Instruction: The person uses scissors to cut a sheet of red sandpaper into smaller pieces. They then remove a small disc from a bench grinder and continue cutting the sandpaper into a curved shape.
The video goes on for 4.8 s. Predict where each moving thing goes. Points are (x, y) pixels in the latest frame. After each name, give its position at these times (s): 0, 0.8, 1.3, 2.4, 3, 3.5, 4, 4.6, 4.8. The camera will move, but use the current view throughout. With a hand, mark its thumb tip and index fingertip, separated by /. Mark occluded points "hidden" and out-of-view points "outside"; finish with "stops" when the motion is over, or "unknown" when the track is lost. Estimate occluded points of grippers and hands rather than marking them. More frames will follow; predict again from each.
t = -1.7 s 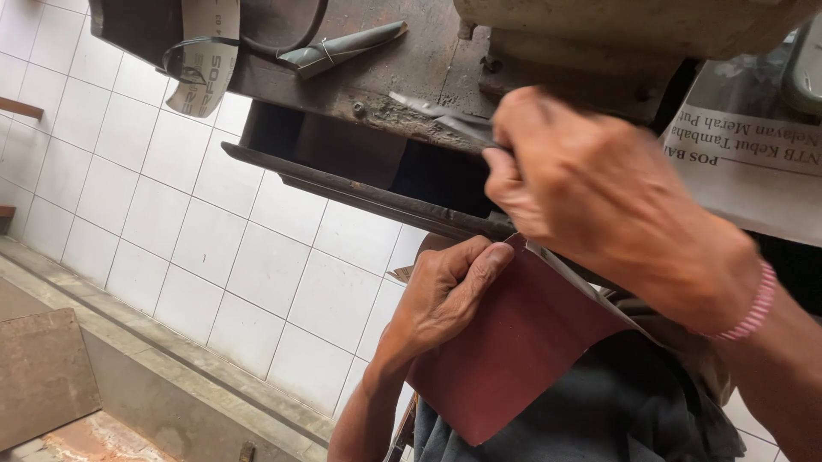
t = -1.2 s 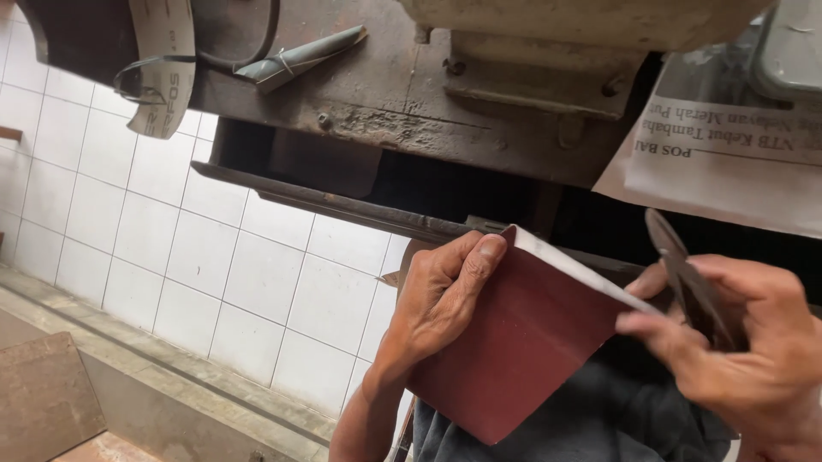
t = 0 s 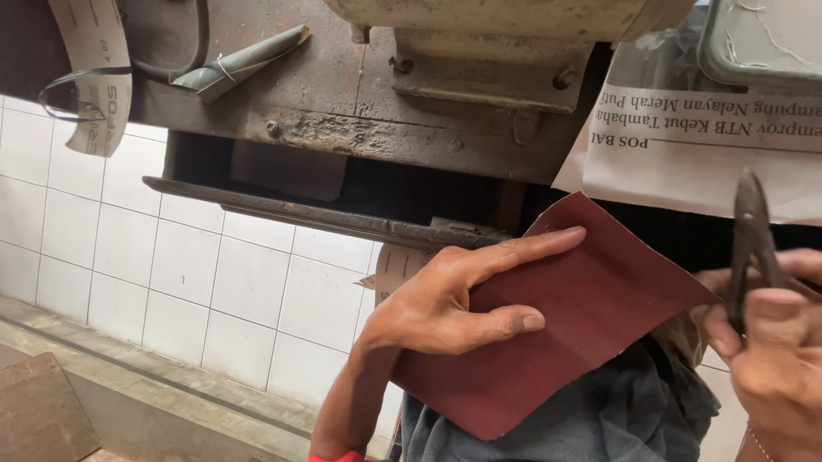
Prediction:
dark metal scissors: (753, 244) (648, 364) (636, 354) (604, 333) (603, 340) stops
long red sandpaper strip: (565, 314) (571, 279) (578, 275) (520, 263) stops
left hand: (538, 320)/(569, 239) (546, 271)/(583, 187) (552, 268)/(585, 185) (498, 277)/(516, 181) (492, 275)/(519, 185) (493, 274)/(522, 189) stops
right hand: (760, 289)/(755, 267) (669, 386)/(677, 424) (654, 378)/(657, 408) (616, 358)/(621, 394) (623, 359)/(622, 397) stops

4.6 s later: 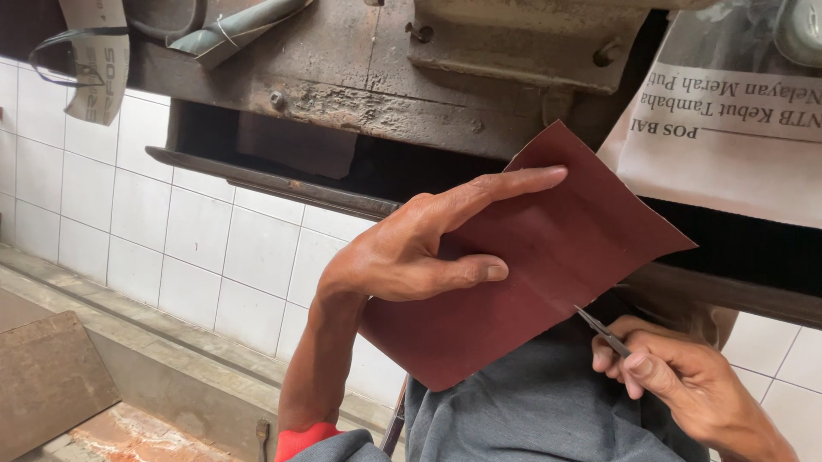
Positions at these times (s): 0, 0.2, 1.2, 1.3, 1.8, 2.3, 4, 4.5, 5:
dark metal scissors: (611, 340) (612, 341) (613, 346) (613, 348) (616, 354) (629, 368) (607, 344) (614, 344) (616, 339)
long red sandpaper strip: (533, 259) (536, 259) (531, 259) (530, 259) (532, 262) (529, 267) (501, 272) stops
left hand: (509, 270)/(551, 175) (509, 270)/(551, 177) (500, 272)/(552, 183) (501, 274)/(551, 182) (498, 275)/(554, 184) (502, 285)/(560, 184) (484, 300)/(525, 196) (491, 295)/(533, 190) (490, 296)/(535, 190)
right hand: (637, 356)/(636, 399) (634, 358)/(635, 401) (628, 358)/(652, 409) (629, 360)/(654, 410) (630, 365)/(655, 416) (642, 376)/(669, 432) (608, 351)/(625, 407) (617, 355)/(627, 406) unknown

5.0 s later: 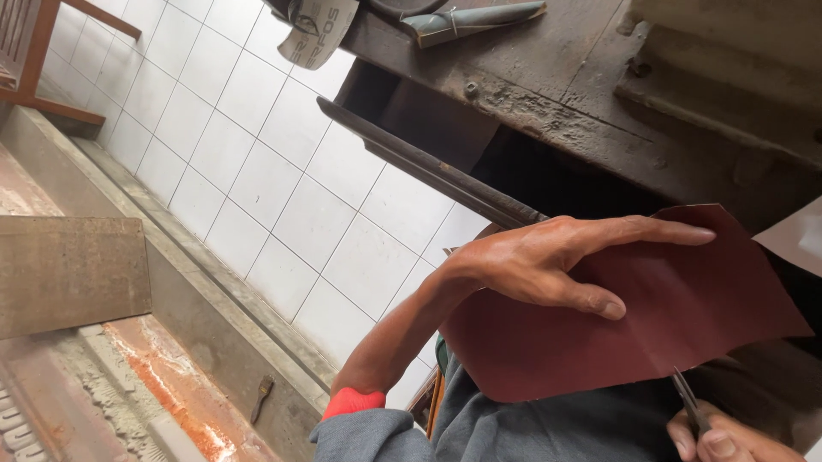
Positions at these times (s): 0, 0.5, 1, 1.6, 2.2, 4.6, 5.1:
dark metal scissors: (693, 409) (695, 406) (692, 415) (650, 407) (632, 381) hidden (714, 318)
long red sandpaper strip: (642, 304) (632, 299) (650, 297) (462, 289) (435, 273) (576, 352) (498, 278)
left hand: (628, 315)/(698, 235) (624, 312)/(698, 233) (627, 301)/(702, 225) (430, 213)/(434, 232) (427, 186)/(439, 204) (653, 252)/(656, 180) (575, 230)/(585, 178)

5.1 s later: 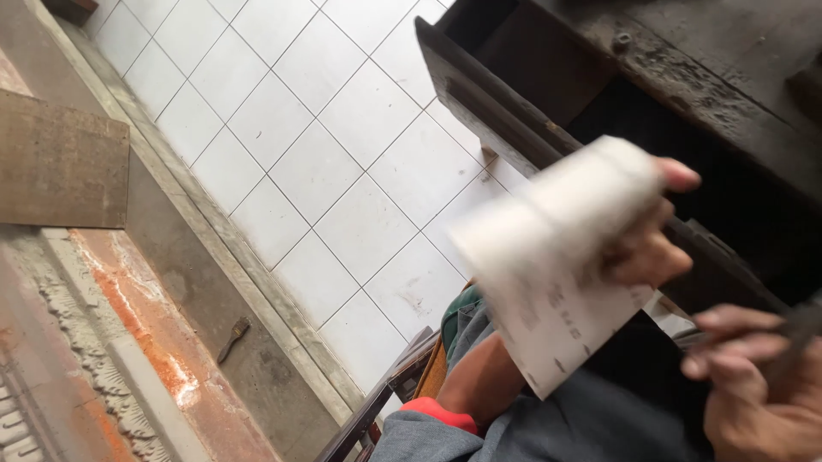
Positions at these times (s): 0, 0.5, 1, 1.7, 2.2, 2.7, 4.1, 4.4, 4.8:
dark metal scissors: (790, 344) (679, 272) (734, 278) (741, 317) (716, 321) (727, 327) hidden hidden (618, 346)
long red sandpaper strip: (559, 263) (536, 266) (552, 285) (563, 328) (560, 340) (567, 345) hidden (681, 383) (724, 348)
short red sandpaper piece: hidden hidden hidden outside outside outside (736, 264) (684, 249) (754, 274)
left hand: (656, 229)/(695, 176) (574, 150)/(613, 171) (556, 147)/(614, 163) (452, 15)/outside outside outside (616, 281)/(640, 246) (559, 269)/(574, 237) (586, 321)/(603, 280)
right hand: (736, 351)/(728, 363) (629, 308)/(646, 308) (657, 313)/(681, 313) (669, 345)/(687, 341) (653, 348)/(671, 342) (664, 354)/(683, 349) unknown

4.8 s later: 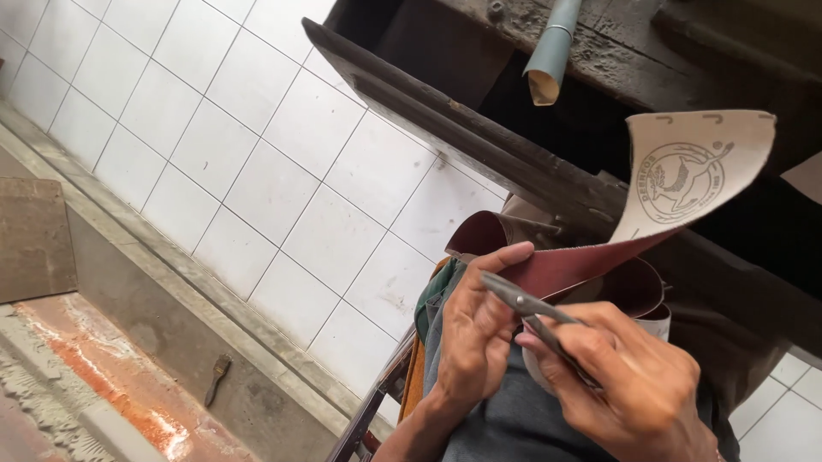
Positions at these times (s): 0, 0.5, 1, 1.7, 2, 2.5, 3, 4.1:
dark metal scissors: (539, 314) (591, 285) (581, 272) (576, 283) (589, 269) (649, 286) hidden (645, 319)
long red sandpaper strip: (629, 295) (569, 355) (531, 379) (527, 375) (517, 393) (517, 393) (491, 348) (498, 350)
short red sandpaper piece: (649, 218) (629, 230) (557, 277) (533, 301) (527, 283) (608, 238) (663, 279) (603, 298)
left hand: (510, 295)/(526, 251) (564, 314)/(538, 253) (504, 304)/(521, 273) (489, 297)/(451, 337) (481, 340)/(517, 324) (512, 358)/(514, 318) (462, 286)/(461, 225) (450, 409)/(451, 394)
right hand: (526, 340)/(549, 341) (590, 315)/(568, 301) (582, 340)/(572, 281) (566, 323)/(570, 295) (567, 305)/(575, 290) (603, 276)/(622, 273) (665, 344)/(676, 337) (610, 331)/(607, 296)

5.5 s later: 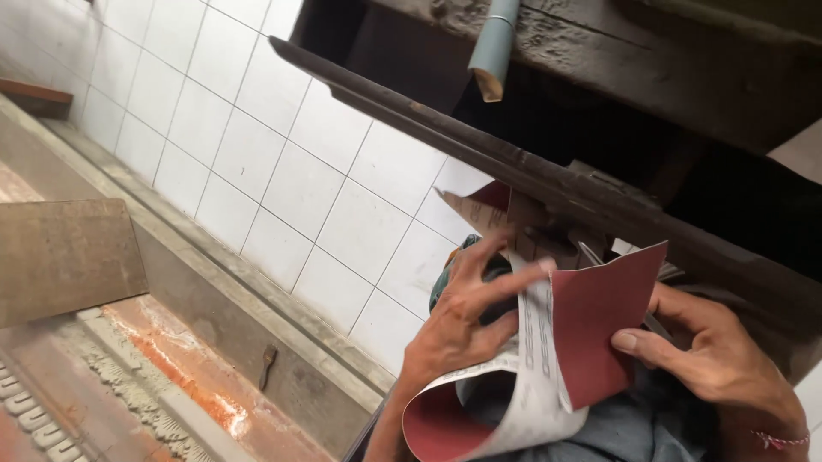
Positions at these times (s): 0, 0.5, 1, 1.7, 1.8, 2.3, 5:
dark metal scissors: (616, 282) (715, 325) (657, 344) (645, 315) (649, 317) (650, 316) (730, 334)
long red sandpaper strip: (507, 385) (445, 279) (469, 304) (513, 331) (518, 331) (520, 335) outside
short red sandpaper piece: (601, 321) (670, 249) (600, 285) (584, 302) (588, 302) (590, 304) (670, 284)
left hand: (516, 316)/(540, 269) (380, 250)/(369, 260) (433, 251)/(439, 226) (474, 310)/(478, 287) stops
right hand: (620, 336)/(603, 310) (657, 313)/(666, 292) (614, 354)/(610, 323) (611, 325)/(611, 326) (615, 327)/(620, 332) (616, 328)/(619, 329) (686, 341)/(692, 328)

